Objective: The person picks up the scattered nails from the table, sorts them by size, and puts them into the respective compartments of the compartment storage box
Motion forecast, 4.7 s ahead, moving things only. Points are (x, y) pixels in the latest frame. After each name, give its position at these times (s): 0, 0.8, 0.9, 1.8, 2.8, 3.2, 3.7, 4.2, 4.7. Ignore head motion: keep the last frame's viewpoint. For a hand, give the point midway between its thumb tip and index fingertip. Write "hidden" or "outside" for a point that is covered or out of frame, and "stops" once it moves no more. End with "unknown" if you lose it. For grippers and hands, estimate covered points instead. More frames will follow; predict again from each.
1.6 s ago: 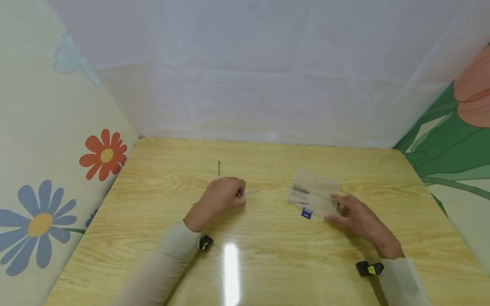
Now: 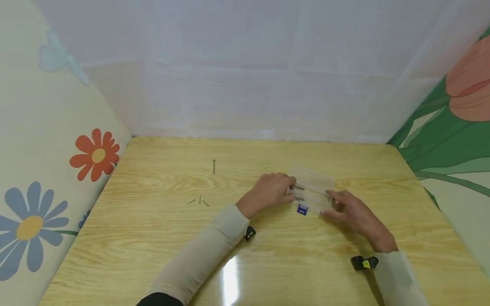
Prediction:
long dark nail: (214, 167) (214, 167) (214, 167) hidden (213, 169) (217, 168) (219, 167) (224, 170) (242, 178)
left hand: (283, 192) (257, 185) (254, 184) (215, 168) (205, 163) (202, 165) (201, 170) (206, 173) (224, 179)

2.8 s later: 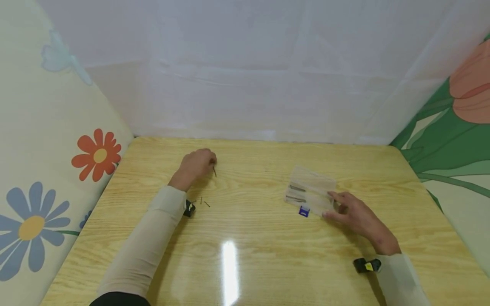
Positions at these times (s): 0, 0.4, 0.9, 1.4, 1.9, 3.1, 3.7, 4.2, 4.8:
long dark nail: (214, 170) (218, 169) (220, 168) (226, 171) (244, 179) (285, 192) (296, 194) (296, 197) hidden
left hand: (207, 164) (203, 165) (203, 170) (208, 174) (225, 180) (264, 193) (279, 195) (277, 198) (264, 203)

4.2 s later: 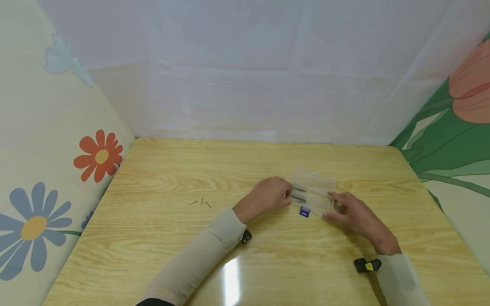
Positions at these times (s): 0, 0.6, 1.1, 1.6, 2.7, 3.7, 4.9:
short dark nail: (194, 202) (194, 202) (194, 202) hidden hidden (197, 202) (255, 200)
left hand: (278, 198) (264, 203) (246, 203) (212, 203) (185, 204) (179, 204) (239, 202)

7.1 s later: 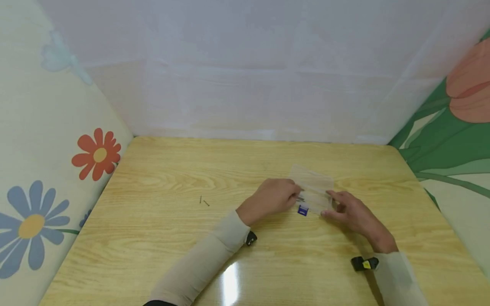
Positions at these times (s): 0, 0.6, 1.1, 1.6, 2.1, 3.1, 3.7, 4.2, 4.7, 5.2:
short dark nail: (201, 200) (201, 200) hidden hidden hidden (201, 198) (233, 195) (258, 197) (284, 196) (306, 195)
left hand: (285, 197) (241, 191) (204, 193) (189, 200) (188, 200) (184, 200) (215, 198) (240, 200) (266, 197) (290, 198)

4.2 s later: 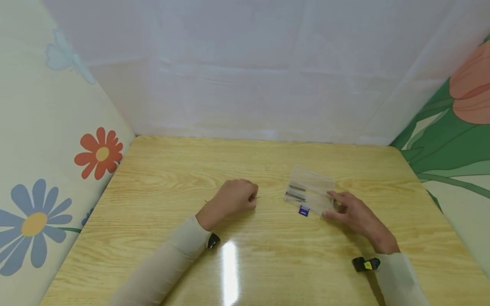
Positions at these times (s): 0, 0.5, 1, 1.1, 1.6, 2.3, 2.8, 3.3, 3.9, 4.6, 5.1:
short dark nail: (258, 197) (283, 197) (305, 195) (308, 196) (321, 200) hidden hidden hidden hidden hidden hidden
left hand: (240, 200) (266, 197) (290, 199) (293, 199) (307, 200) (297, 200) (275, 198) (246, 199) (211, 199) (198, 204) (197, 204)

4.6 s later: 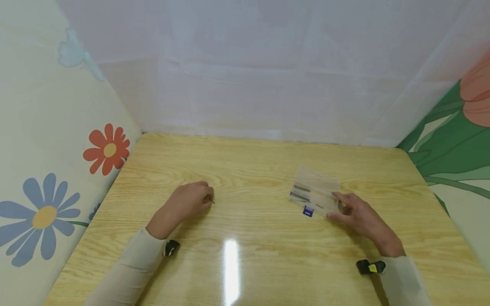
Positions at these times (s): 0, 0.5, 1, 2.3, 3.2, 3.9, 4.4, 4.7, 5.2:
short dark nail: (212, 201) (212, 202) (211, 200) (216, 202) (265, 202) (298, 202) (314, 203) (321, 201) (326, 203)
left hand: (202, 202) (200, 202) (198, 202) (198, 203) (249, 201) (279, 202) (299, 203) (307, 203) (311, 203)

